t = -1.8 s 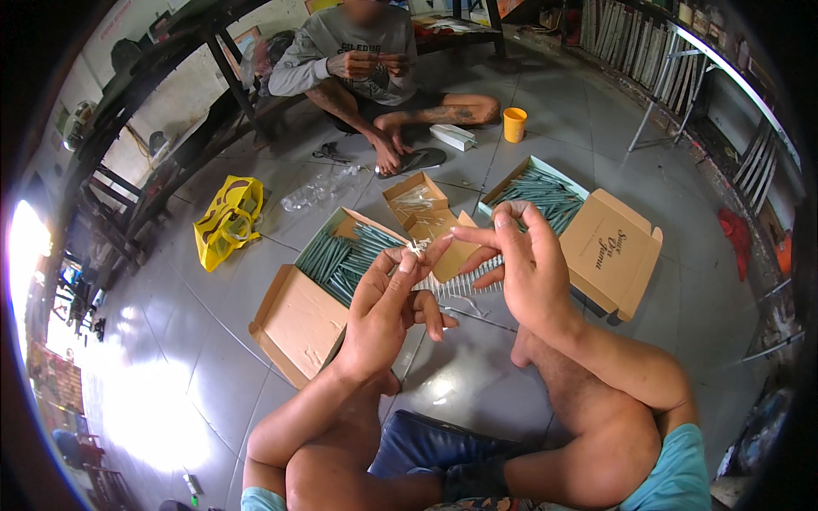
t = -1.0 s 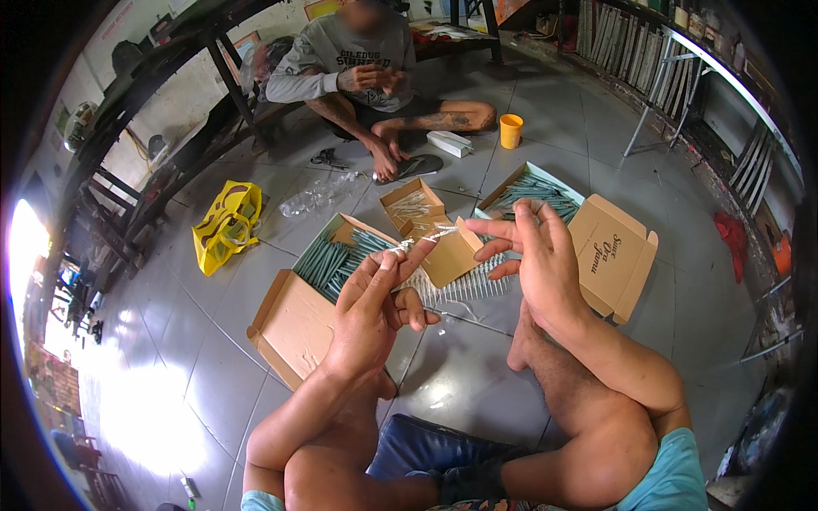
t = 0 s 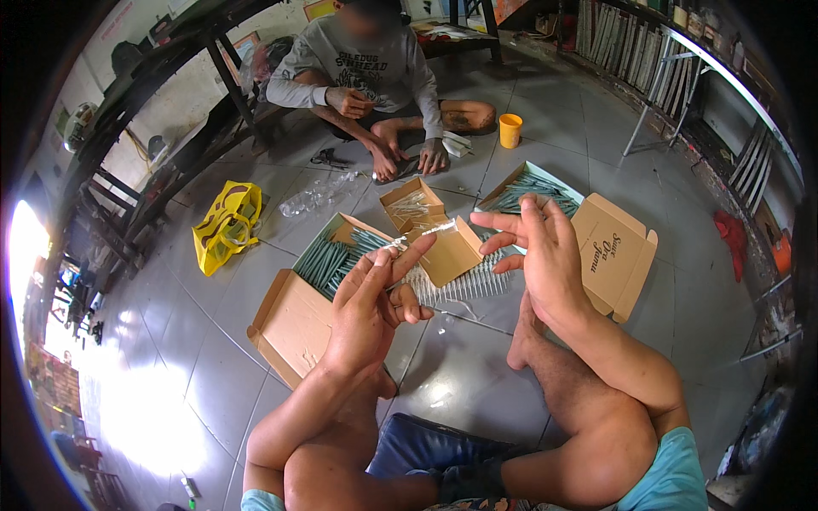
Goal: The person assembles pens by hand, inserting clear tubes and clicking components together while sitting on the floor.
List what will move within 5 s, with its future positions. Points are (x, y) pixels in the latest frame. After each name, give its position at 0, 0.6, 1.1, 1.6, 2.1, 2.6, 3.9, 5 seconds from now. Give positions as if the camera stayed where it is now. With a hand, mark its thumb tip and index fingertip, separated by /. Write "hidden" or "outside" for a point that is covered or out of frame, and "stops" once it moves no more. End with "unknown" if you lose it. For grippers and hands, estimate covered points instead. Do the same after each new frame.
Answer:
clear sticker strip with white lettering: (417, 236) (416, 237) (416, 236) (412, 237) (393, 245) (377, 254) (414, 256) (441, 217)
left hand: (377, 252)/(395, 257) (377, 254)/(397, 253) (379, 254)/(396, 250) (374, 256)/(393, 249) (365, 257)/(384, 256) (367, 264)/(385, 257) (398, 261)/(422, 259) (390, 253)/(371, 234)
right hand: (531, 196)/(516, 203) (537, 194)/(519, 200) (540, 192)/(525, 207) (543, 193)/(528, 206) (548, 196)/(533, 203) (476, 339)/(476, 320) (439, 262)/(436, 249) (453, 240)/(449, 201)

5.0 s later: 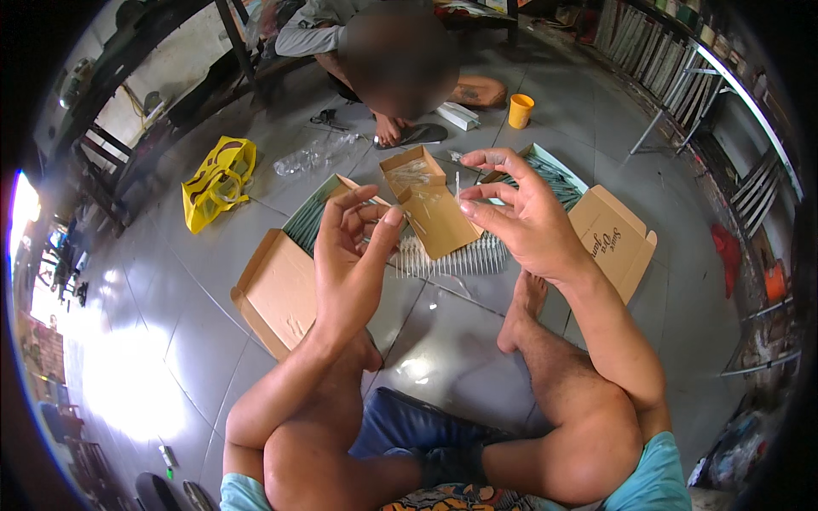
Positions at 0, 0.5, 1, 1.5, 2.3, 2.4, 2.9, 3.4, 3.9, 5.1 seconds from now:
clear sticker strip with white lettering: (458, 183) (459, 186) (456, 186) (453, 194) (444, 199) (445, 198) (447, 196) (449, 195) (482, 212) (482, 224)
left hand: (399, 216)/(377, 194) (424, 245)/(406, 199) (444, 250)/(440, 239) (444, 246)/(443, 243) (441, 243)/(440, 240) (441, 242)/(440, 239) (443, 245)/(442, 243) (447, 247)/(445, 242) (387, 249)/(391, 250) (339, 189)/(344, 197)
right hand: (468, 209)/(467, 167) (475, 222)/(471, 163) (475, 221)/(470, 164) (473, 221)/(468, 165) (464, 232)/(460, 162) (465, 233)/(461, 161) (460, 230)/(461, 157) (459, 229)/(464, 162) (490, 251)/(496, 186) (486, 258)/(496, 195)

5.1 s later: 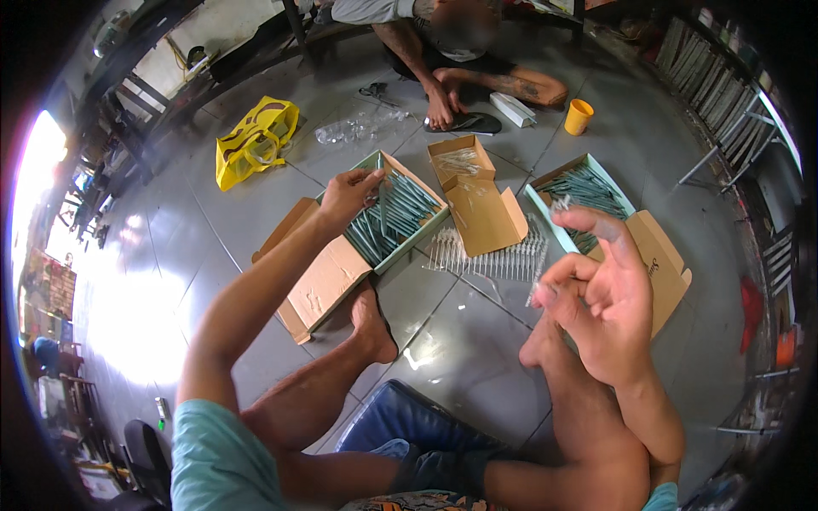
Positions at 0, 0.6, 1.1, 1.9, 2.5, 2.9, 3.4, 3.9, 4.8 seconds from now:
clear sticker strip with white lettering: (546, 250) (499, 302) (496, 284) (501, 236) (488, 239) (488, 241) (496, 240) (531, 218) (525, 230)
teal pen: (382, 194) (471, 249) (481, 242) (488, 223) (482, 225) (482, 227) (487, 229) stops
left hand: (380, 170)/(384, 179) (438, 178)/(496, 179) (444, 168)/(499, 173) (460, 144)/(516, 170) (458, 148)/(506, 161) (466, 150)/(505, 164) (469, 158)/(504, 161) (470, 154)/(517, 172) (468, 168)/(522, 175)
right hand: (543, 290)/(567, 221) (504, 357)/(521, 237) (504, 357)/(537, 219) (494, 313)/(536, 180) (485, 313)/(518, 190) (488, 310)/(520, 188) (495, 308)/(525, 185) (516, 295)/(563, 161) (513, 305)/(560, 181)

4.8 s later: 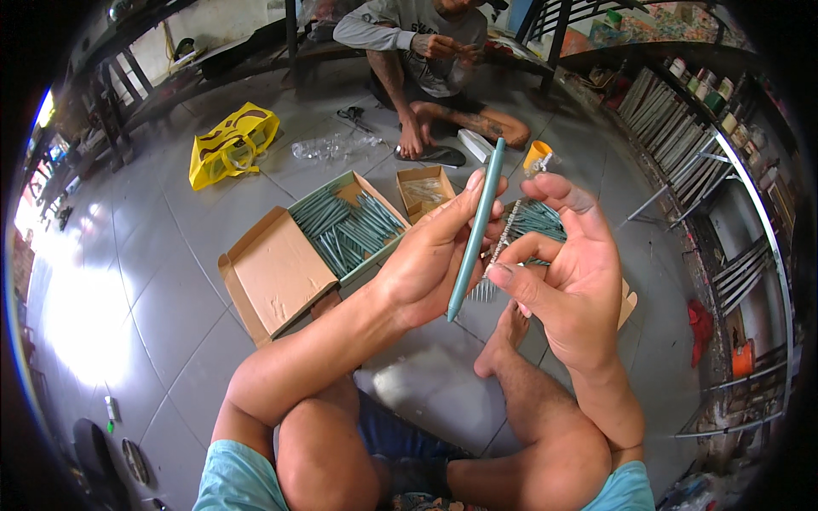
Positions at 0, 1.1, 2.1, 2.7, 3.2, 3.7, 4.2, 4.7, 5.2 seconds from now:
clear sticker strip with white lettering: (511, 220) (480, 235) stops
left hand: (469, 179)/(504, 190) (466, 179)/(494, 191) (466, 178)/(496, 200) (464, 178)/(496, 201) (465, 182)/(493, 189) (462, 179)/(492, 195) (461, 180)/(491, 198) stops
right hand: (503, 272)/(535, 190) (476, 284)/(500, 207) (474, 278)/(499, 202) (470, 281)/(497, 205) (471, 281)/(496, 205) (471, 279)/(498, 203) (472, 279)/(495, 206) stops

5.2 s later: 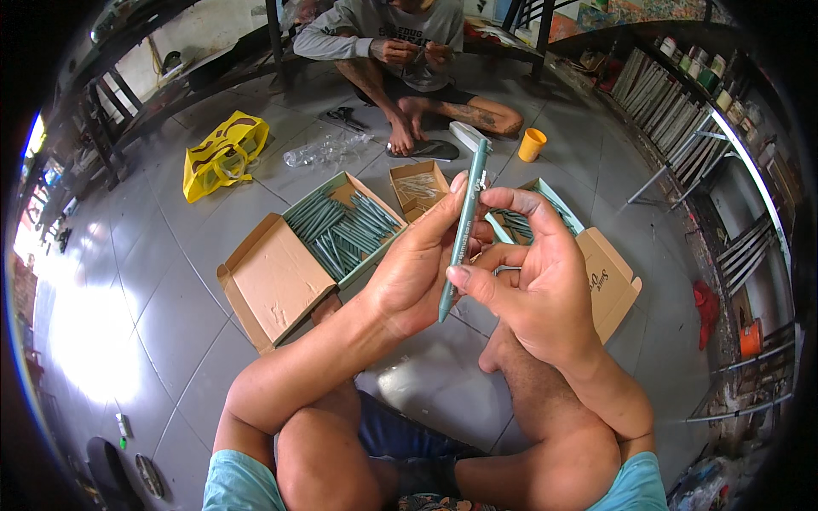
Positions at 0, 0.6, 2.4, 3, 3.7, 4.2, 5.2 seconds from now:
clear sticker strip with white lettering: (467, 229) (477, 234) (482, 247) (488, 286) (500, 258) (509, 261) (522, 268)
teal pen: (464, 230) (472, 237) (475, 259) (485, 291) (492, 270) (503, 273) (518, 273)
left hand: (451, 179)/(479, 196) (461, 191)/(489, 200) (470, 217)/(503, 224) (480, 243)/(509, 252) (502, 266)/(490, 251) (497, 292)/(496, 276) (481, 332)/(489, 311)
right hand: (463, 275)/(484, 206) (470, 256)/(493, 214) (489, 246)/(521, 199) (511, 227)/(519, 189) (517, 224)/(525, 196) (529, 216)/(537, 190) (561, 224)/(566, 188)

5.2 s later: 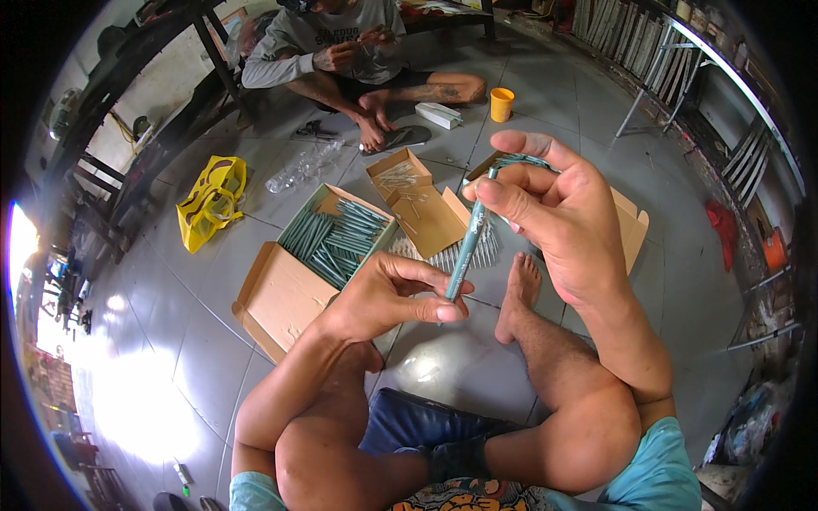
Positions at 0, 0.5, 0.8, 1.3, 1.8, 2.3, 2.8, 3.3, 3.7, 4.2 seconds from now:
clear sticker strip with white lettering: (469, 240) (477, 231) (480, 231) (464, 211) (471, 204) (463, 214) (477, 217) (477, 236) (472, 237) (475, 242)
teal pen: (467, 247) (475, 234) (477, 236) (464, 214) (468, 209) (463, 216) (476, 220) (476, 237) (472, 235) (475, 242)
left hand: (450, 313)/(459, 289) (448, 287)/(464, 264) (469, 284)/(481, 283) (459, 277)/(474, 283) (455, 277)/(467, 280) (452, 275)/(463, 279) (463, 284)/(475, 283) (463, 293)/(477, 294) (453, 295)/(474, 301) (449, 308)/(474, 320)
right hand: (484, 185)/(492, 144) (489, 178)/(507, 137) (490, 177)/(506, 142) (462, 215)/(477, 174) (460, 213)/(462, 243) (450, 246)/(452, 241) (477, 207)/(467, 245) (491, 187)/(471, 247) (475, 222)/(464, 249) (501, 188)/(463, 252)

